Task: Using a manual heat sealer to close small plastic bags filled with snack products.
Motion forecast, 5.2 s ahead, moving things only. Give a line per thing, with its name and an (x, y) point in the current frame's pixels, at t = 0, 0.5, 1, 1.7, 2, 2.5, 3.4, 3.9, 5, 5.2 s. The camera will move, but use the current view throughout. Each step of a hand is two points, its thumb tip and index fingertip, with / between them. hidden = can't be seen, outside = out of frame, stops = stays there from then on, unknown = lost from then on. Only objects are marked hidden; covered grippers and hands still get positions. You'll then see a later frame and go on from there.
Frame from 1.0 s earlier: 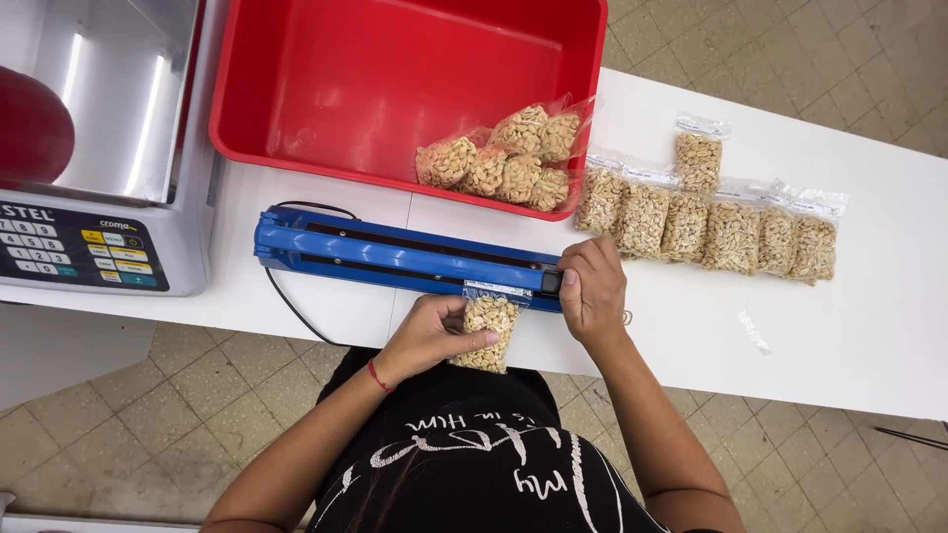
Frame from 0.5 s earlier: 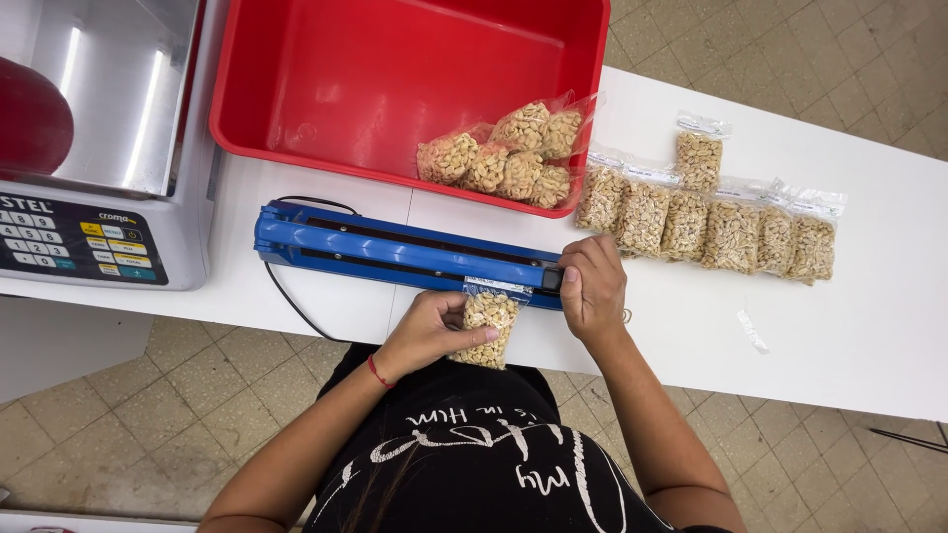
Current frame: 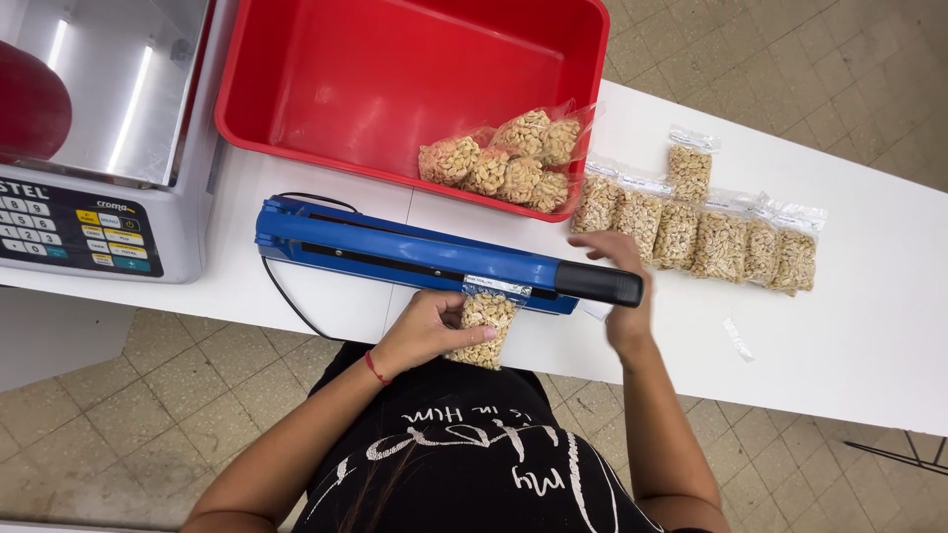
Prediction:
small clear bag of peanuts: (484, 324) (484, 325) (478, 328) (484, 327) (483, 330) (506, 341) (673, 318) (682, 296) (669, 323) (669, 323)
small clear bag of peanuts: (449, 160) (449, 160) (449, 160) (449, 160) (449, 160) (449, 160) (449, 160) (449, 160) (521, 274) (501, 354)
left hand: (492, 335)/(460, 335) (499, 332)/(468, 333) (489, 333)/(457, 333) (495, 336)/(460, 337) (496, 338)/(466, 337) (521, 362)/(492, 348) (641, 395)/(649, 381) (531, 191)/(546, 166) (523, 237)/(531, 238) (533, 376)/(545, 370)
right hand: (633, 264)/(574, 238) (537, 347)/(516, 280) (482, 341)/(453, 265) (530, 277)/(538, 241) (529, 274)/(537, 245) (545, 300)/(556, 288) (687, 328)/(701, 313) (653, 308)/(674, 284) (545, 383)/(504, 325) (476, 394)/(482, 320)

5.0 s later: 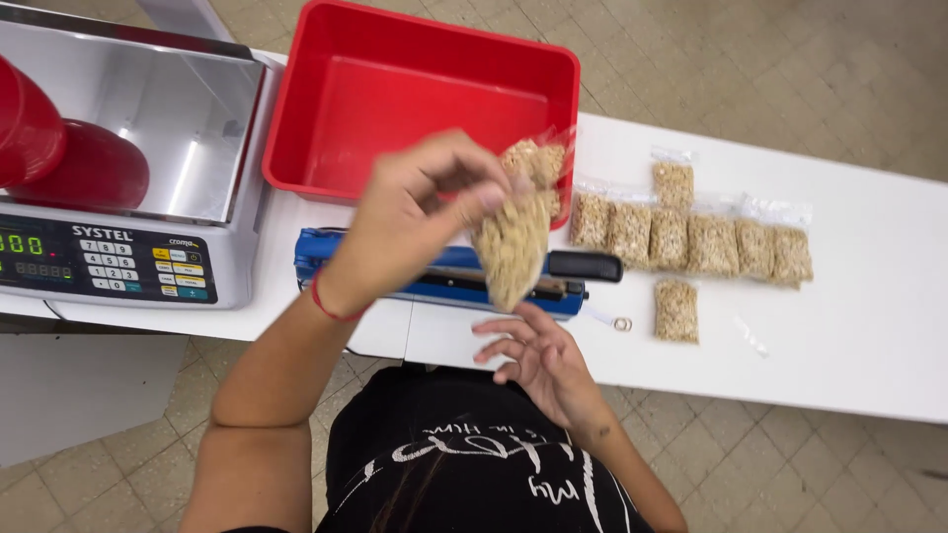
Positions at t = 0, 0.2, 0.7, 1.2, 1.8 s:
small clear bag of peanuts: (512, 244) (510, 340) (515, 339) (524, 341) (501, 334)
left hand: (500, 191)/(507, 192) (526, 316)/(536, 312) (472, 365)/(475, 328) (474, 364)/(476, 343) (478, 381)/(477, 304)
right hand: (547, 348)/(509, 307) (491, 377)/(493, 316) (474, 363)/(504, 330) (479, 364)/(513, 326) (464, 354)/(490, 324)

